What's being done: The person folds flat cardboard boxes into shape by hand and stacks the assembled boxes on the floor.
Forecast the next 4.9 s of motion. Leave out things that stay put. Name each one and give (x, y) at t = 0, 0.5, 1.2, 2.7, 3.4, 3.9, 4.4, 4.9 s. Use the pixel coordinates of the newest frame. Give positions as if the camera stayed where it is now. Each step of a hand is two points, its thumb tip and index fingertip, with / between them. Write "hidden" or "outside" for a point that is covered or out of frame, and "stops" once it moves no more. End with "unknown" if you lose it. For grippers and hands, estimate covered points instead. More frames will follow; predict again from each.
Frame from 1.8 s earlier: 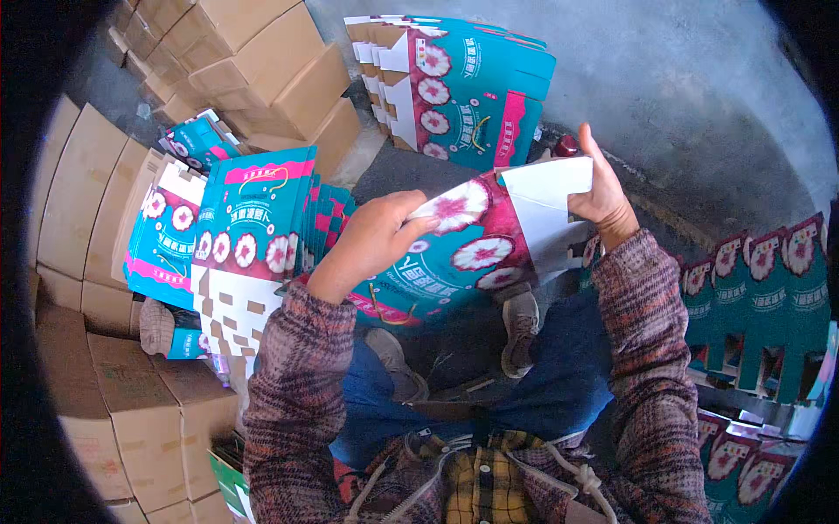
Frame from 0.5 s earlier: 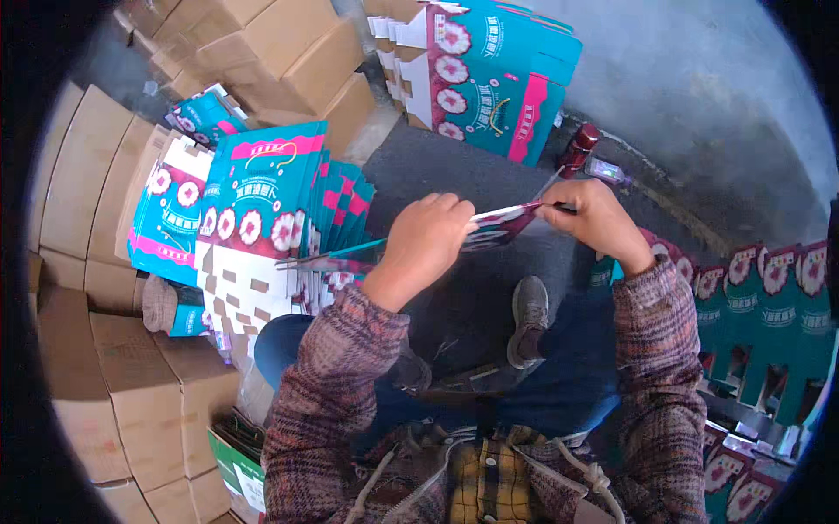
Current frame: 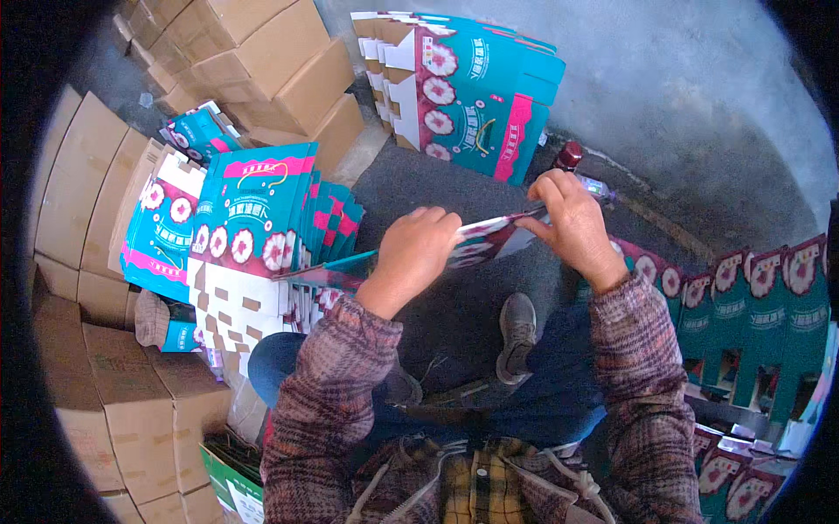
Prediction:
teal printed flat cardboard box: (465, 244) (442, 251) (424, 233) (488, 112) (484, 120) (484, 138) (516, 151) (536, 148)
teal printed flat cardboard box: (465, 111) (465, 111) (465, 111) (465, 111) (388, 94) (401, 122) (429, 126) (486, 103)
left hand: (464, 234)/(449, 229) (387, 255)/(377, 246) (384, 230)/(373, 219) (436, 234)/(434, 211) (374, 125)/(361, 92) (380, 91)/(386, 83) (386, 82)/(384, 73) (422, 65)/(425, 45)
right hand: (523, 210)/(539, 199) (517, 224)/(528, 213) (480, 203)/(489, 191) (540, 81)/(549, 75) (550, 112)/(562, 111) (553, 135)/(560, 126) (599, 158)/(608, 150) (610, 157)/(618, 154)

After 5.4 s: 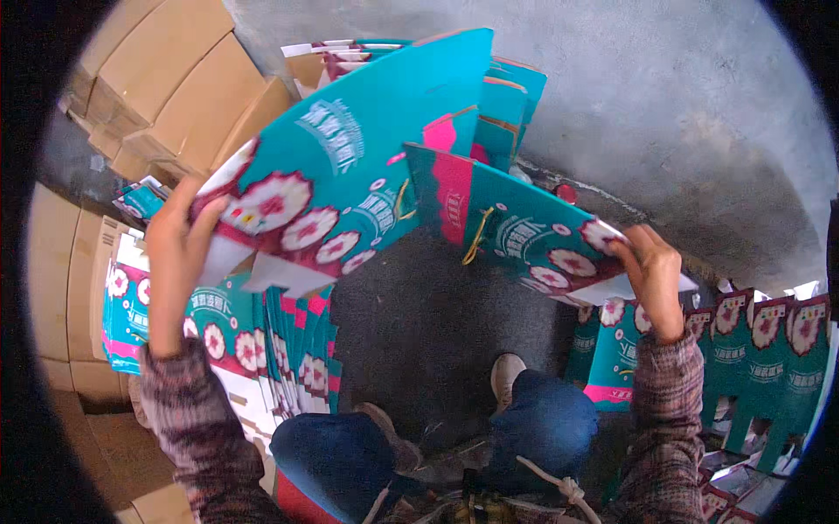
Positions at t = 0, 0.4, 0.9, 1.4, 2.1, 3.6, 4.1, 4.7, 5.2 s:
teal printed flat cardboard box: (524, 233) (480, 209) (579, 274) (594, 354) (706, 320) (368, 135) (371, 144) (371, 144) (337, 206)
teal printed flat cardboard box: (347, 164) (291, 183) (401, 239) (403, 320) (373, 349) (369, 365) (365, 362) (360, 326) (392, 262)
teal printed flat cardboard box: (498, 115) (498, 115) (498, 115) (498, 115) (498, 115) (498, 115) (498, 115) (351, 210) (387, 243)
left hand: (221, 200)/(212, 192) (158, 259)/(151, 253) (319, 230)/(312, 211) (316, 351)/(314, 340) (319, 391)/(317, 382) (324, 391)/(318, 381) (323, 385)/(317, 378) (308, 356)/(300, 343) (298, 251)/(298, 251)
right hand: (614, 239)/(627, 239) (573, 182)/(588, 180) (672, 282)/(686, 278) (698, 363)/(707, 350) unknown

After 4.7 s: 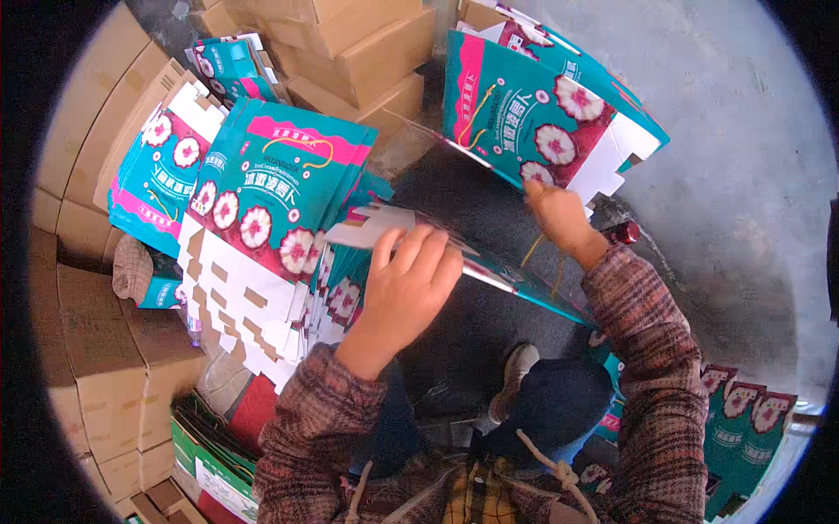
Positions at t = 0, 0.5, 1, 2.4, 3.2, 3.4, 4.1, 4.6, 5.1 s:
teal printed flat cardboard box: (537, 121) (504, 151) (487, 198) (489, 190) (502, 166) (497, 175) (525, 86) (526, 133) (525, 129)
teal printed flat cardboard box: (472, 262) (516, 215) (494, 273) (487, 274) (486, 284) (490, 288) stops
teal printed flat cardboard box: (478, 160) (519, 204) (493, 260) (492, 256) (482, 247) (482, 243) (470, 254) stops
left hand: (446, 268)/(448, 252) (476, 169)/(471, 170) (459, 243)/(453, 240) (463, 248)/(458, 248) (463, 258)/(457, 257) (466, 261)/(460, 261) (459, 272)/(453, 270) (460, 269)/(456, 257) (457, 271)/(454, 257)
right hand: (530, 201)/(525, 182) (557, 200)/(545, 197) (530, 256)/(534, 216) (511, 239)/(530, 188) (513, 195)/(529, 161) (516, 198)/(521, 179) (592, 130)/(593, 138) (571, 188)/(566, 192) (578, 190)/(570, 193)

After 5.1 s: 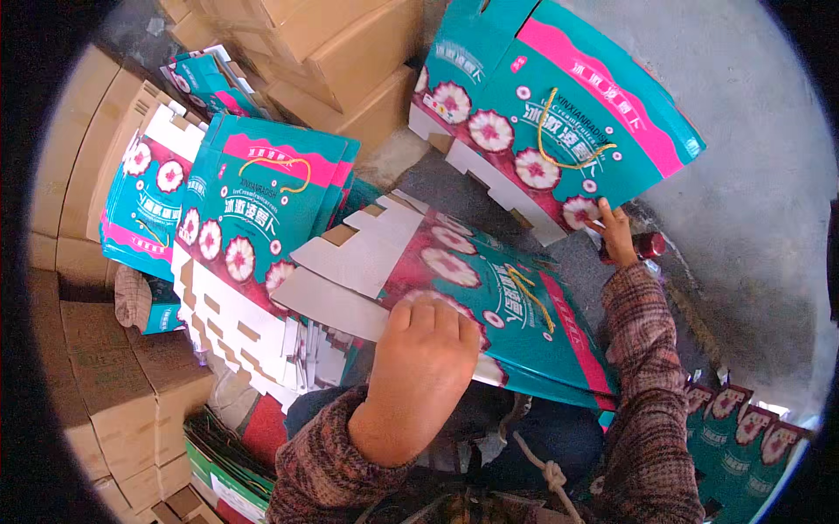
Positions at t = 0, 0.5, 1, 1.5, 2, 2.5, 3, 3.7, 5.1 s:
teal printed flat cardboard box: (544, 124) (541, 141) (549, 138) (544, 139) (549, 134) (583, 139) (542, 136) (541, 128) (548, 134)
right hand: (605, 198)/(596, 199) (600, 203)/(597, 202) (615, 193)/(613, 195) (626, 183)/(625, 182) (629, 182)/(626, 182) (682, 103)/(684, 112) (570, 51)/(577, 39) (552, 122)/(544, 102) (629, 110)/(641, 93)

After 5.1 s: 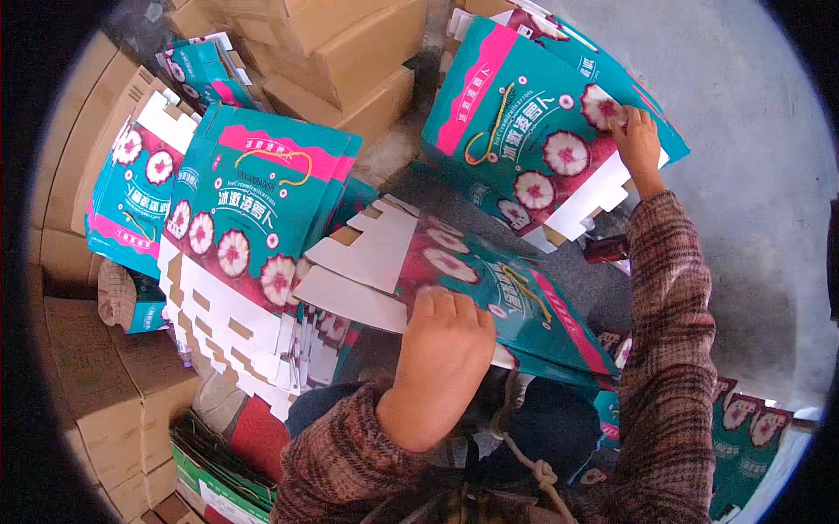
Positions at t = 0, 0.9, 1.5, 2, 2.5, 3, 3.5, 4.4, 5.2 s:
teal printed flat cardboard box: (537, 138) (503, 169) (494, 178) (503, 177) (529, 137) (496, 144) (504, 119) hidden (140, 38)
teal printed flat cardboard box: (503, 358) (504, 357) (508, 356) (509, 359) (509, 354) (519, 354) (522, 348) (524, 412) (436, 291)
teal printed flat cardboard box: (472, 275) (471, 279) (473, 280) (472, 288) (468, 293) (428, 286) (431, 289) (414, 363) (438, 269)
left hand: (466, 332)/(461, 321) (469, 330)/(461, 323) (471, 327)/(464, 321) (474, 326)/(467, 324) (474, 324)/(465, 320) (481, 325)/(472, 319) (485, 321)/(479, 312) (490, 398)/(483, 391) (501, 336)/(496, 329)
right hand: (614, 117)/(625, 102) (568, 161)/(579, 131) (561, 177)/(573, 169) (599, 194)/(596, 176) (635, 175)/(638, 161) (635, 184)/(637, 170) (684, 201)/(683, 183) unknown

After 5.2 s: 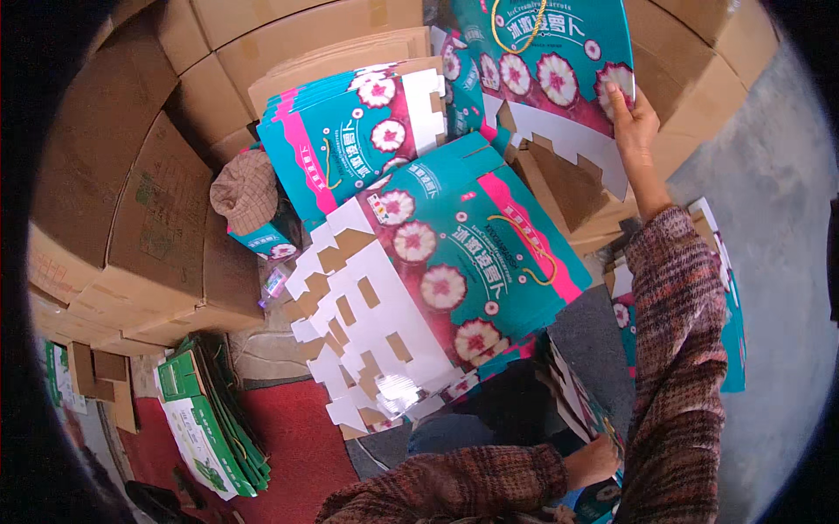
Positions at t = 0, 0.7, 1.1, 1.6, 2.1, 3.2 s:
teal printed flat cardboard box: (551, 59) (492, 88) (493, 81) (474, 87) (479, 87) (462, 94)
teal printed flat cardboard box: (577, 413) (568, 388) stops
teal printed flat cardboard box: (587, 400) (579, 379) stops
left hand: (602, 460)/(600, 454) (613, 454)/(609, 449) (617, 449)/(611, 446) (616, 454)/(612, 450) (607, 460)/(604, 456) (613, 461)/(610, 456)
right hand: (606, 79)/(609, 77) (524, 72)/(534, 77) (537, 96)/(554, 99) (505, 80)/(508, 62) (521, 136)/(534, 134) (526, 283)/(515, 259)

